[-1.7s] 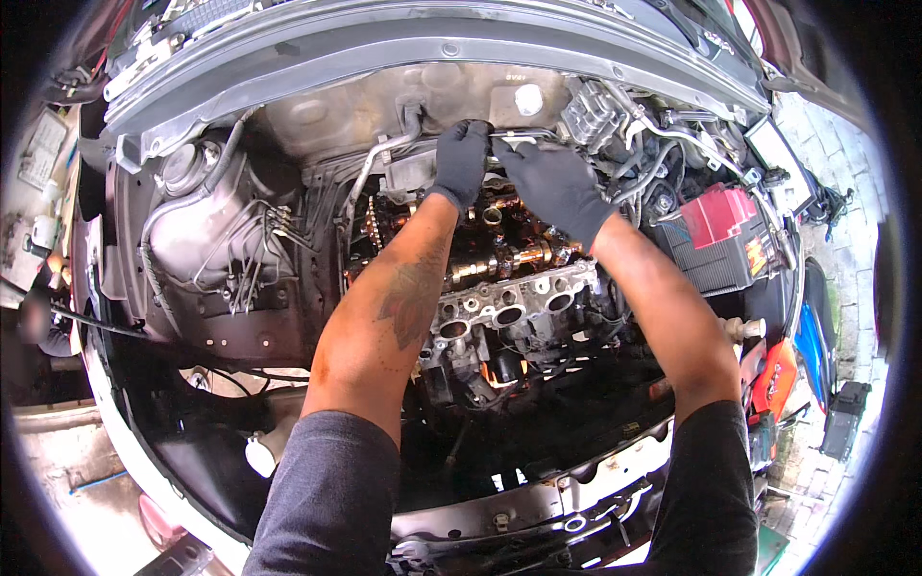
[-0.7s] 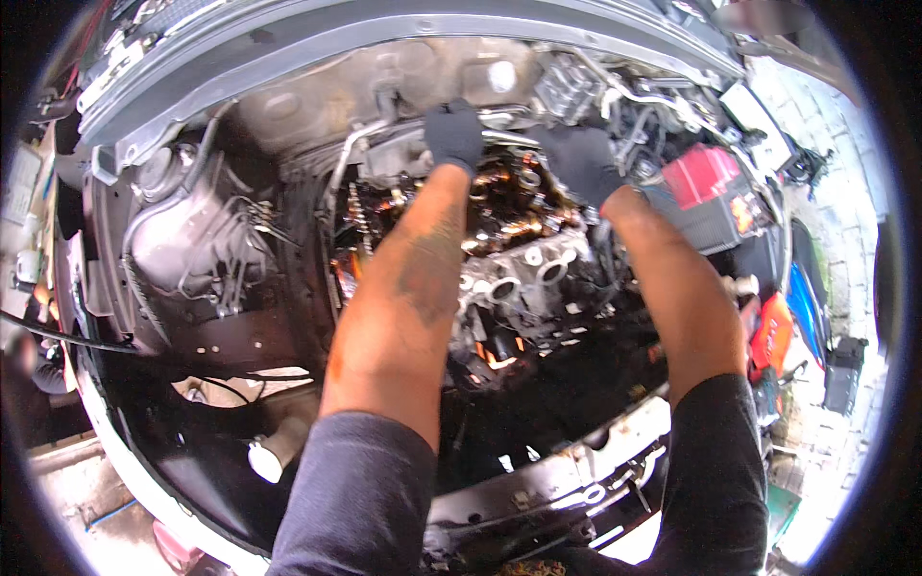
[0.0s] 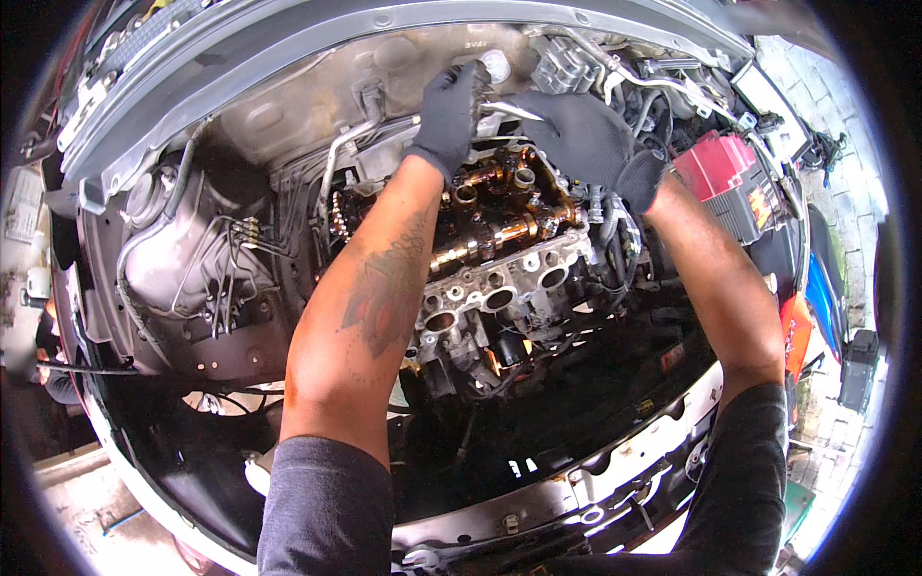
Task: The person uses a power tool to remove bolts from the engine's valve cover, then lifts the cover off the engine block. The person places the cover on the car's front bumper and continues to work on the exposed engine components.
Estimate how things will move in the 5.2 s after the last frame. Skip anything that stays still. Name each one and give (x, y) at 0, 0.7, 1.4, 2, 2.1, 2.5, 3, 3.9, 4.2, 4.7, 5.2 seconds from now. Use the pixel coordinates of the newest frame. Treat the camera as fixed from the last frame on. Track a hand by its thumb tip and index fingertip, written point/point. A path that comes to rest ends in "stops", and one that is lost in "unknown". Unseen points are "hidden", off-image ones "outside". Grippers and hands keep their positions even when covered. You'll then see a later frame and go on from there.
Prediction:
chrome ratchet wrench: (513, 111) (536, 129) (550, 130) (561, 105) (543, 106) (533, 117) (545, 105) (293, 478) outside (488, 572) (507, 571)
chrome deep socket: hidden hidden hidden hidden hidden (511, 133) (453, 200) (262, 465) (251, 424) (254, 420) (283, 455)
left hand: (483, 75)/(491, 86) (523, 97)/(523, 104) (517, 96)/(521, 101) (529, 93)/(523, 99) (521, 91)/(513, 100) (404, 191)/(403, 157) (195, 420)/(178, 400) (284, 473)/(257, 452) (265, 442)/(240, 430) (267, 441)/(248, 409) (294, 470)/(270, 438)
right hand: (537, 127)/(517, 107) (569, 169)/(549, 125) (565, 158)/(572, 141) (578, 117)/(573, 101) (553, 119)/(550, 103) (538, 129)/(529, 118) (506, 100)/(525, 94) (250, 483)/(246, 456) outside/(348, 568) outside/(471, 570) outside/(367, 550)

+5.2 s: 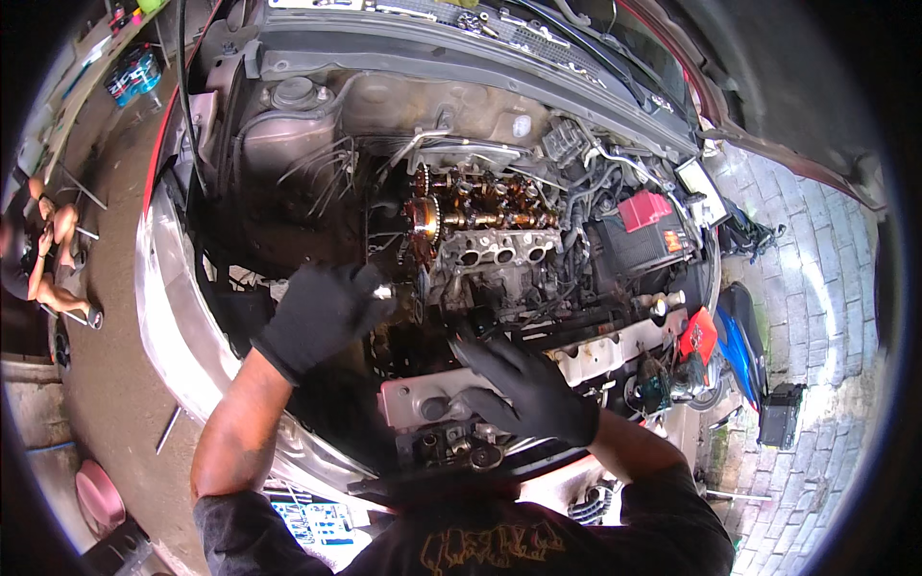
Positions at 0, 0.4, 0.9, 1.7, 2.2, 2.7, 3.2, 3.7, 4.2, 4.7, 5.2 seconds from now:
chrome ratchet wrench: (518, 438) (536, 428) stops
chrome deep socket: (382, 292) (382, 292) (499, 169) (504, 169) (505, 171) (503, 172) (497, 168) hidden hidden hidden hidden
left hand: (385, 307)/(378, 276) (370, 314)/(361, 231) (361, 314)/(347, 242) (358, 325)/(347, 253) (356, 314)/(350, 257) (355, 314)/(349, 258) (354, 316)/(348, 259) (360, 335)/(350, 263) stops
right hand: (464, 397)/(461, 347) (374, 301)/(372, 271) (501, 164)/(510, 164) (503, 165)/(510, 165) (505, 164)/(510, 164) (499, 168)/(508, 165) (488, 166)/(500, 170) (496, 167)/(500, 164) (498, 164)/(509, 165) (507, 160)/(513, 161) (504, 164)/(505, 163)

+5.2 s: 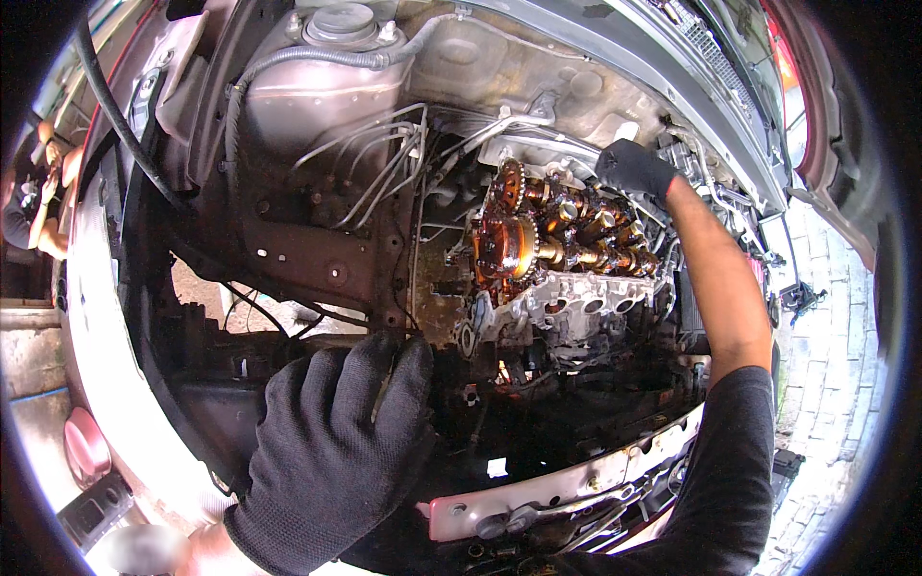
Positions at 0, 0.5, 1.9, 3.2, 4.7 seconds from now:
left hand: (415, 447)/(414, 351) (414, 445)/(413, 352) (377, 434)/(357, 346) (384, 434)/(359, 346) (374, 430)/(355, 348)

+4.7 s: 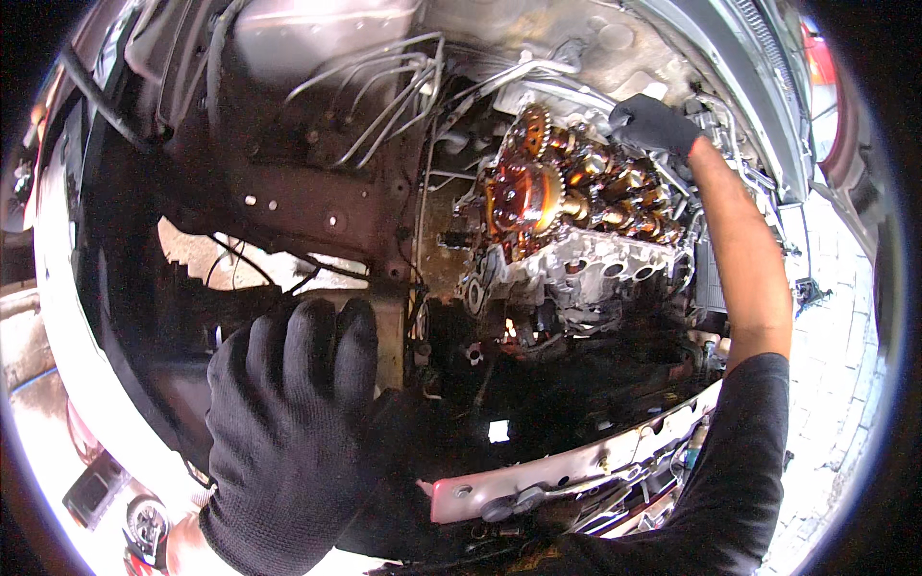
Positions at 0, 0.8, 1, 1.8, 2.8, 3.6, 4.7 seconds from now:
left hand: (372, 405)/(350, 310) (358, 402)/(331, 320) (363, 402)/(329, 322) (363, 402)/(337, 321) (371, 408)/(344, 318) (358, 407)/(339, 318) (369, 416)/(338, 325)
right hand: (617, 132)/(622, 128) (657, 143)/(661, 147) (648, 144)/(657, 150) (652, 146)/(657, 147) (650, 149)/(647, 150) (652, 148)/(656, 150) (650, 143)/(660, 155)

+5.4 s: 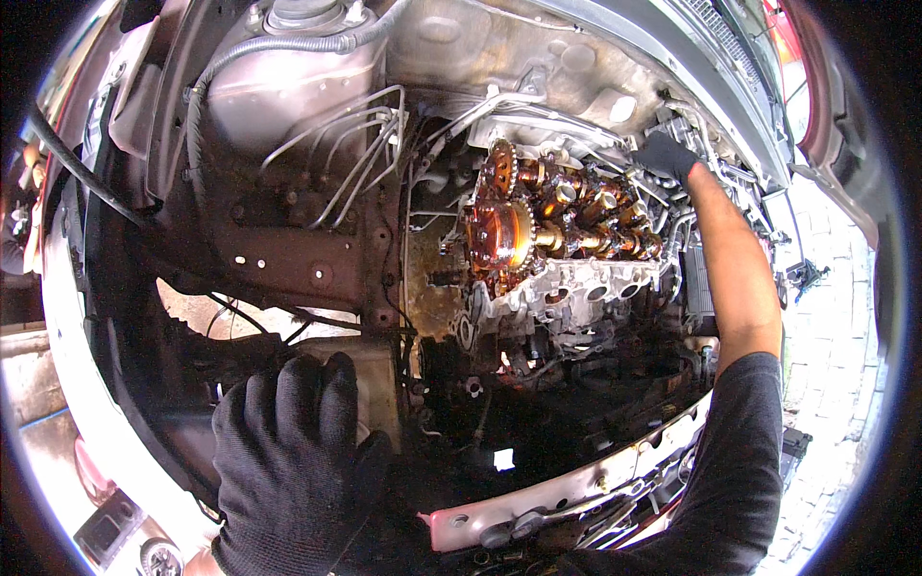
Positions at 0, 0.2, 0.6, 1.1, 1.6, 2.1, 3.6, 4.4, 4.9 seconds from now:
chrome deep socket: hidden hidden hidden hidden hidden (431, 423) (412, 418) stops
left hand: (353, 456)/(322, 373) (359, 456)/(323, 372) (368, 453)/(332, 373) (364, 451)/(332, 371) (362, 459)/(328, 376) (386, 478)/(375, 390) (380, 477)/(372, 411) stops
right hand: (629, 154)/(640, 160) (627, 163)/(625, 160) (626, 159)/(626, 163) (630, 157)/(635, 158) (640, 150)/(647, 152) (424, 454)/(366, 360) (549, 183)/(552, 164) (550, 157)/(549, 161) (537, 145)/(554, 145)

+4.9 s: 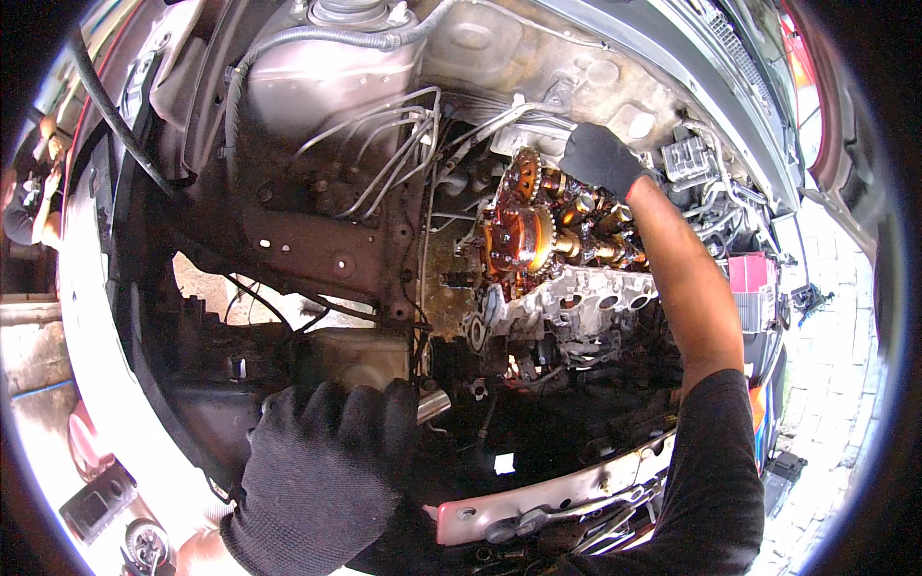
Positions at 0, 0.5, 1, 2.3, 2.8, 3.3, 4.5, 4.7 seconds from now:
chrome deep socket: (431, 406) (430, 405) (430, 408) (445, 396) (446, 395) (444, 397) (438, 397) (436, 396)
left hand: (393, 466)/(393, 399) (393, 461)/(393, 395) (396, 467)/(391, 396) (389, 462)/(382, 414) (395, 456)/(385, 409) (400, 452)/(383, 414) stops
right hand: (558, 156)/(574, 157) (558, 158)/(575, 156) (559, 156)/(578, 151) (570, 160)/(580, 151) (564, 156)/(572, 161) (557, 154)/(576, 158) (575, 179)/(571, 169) (589, 167)/(574, 164)

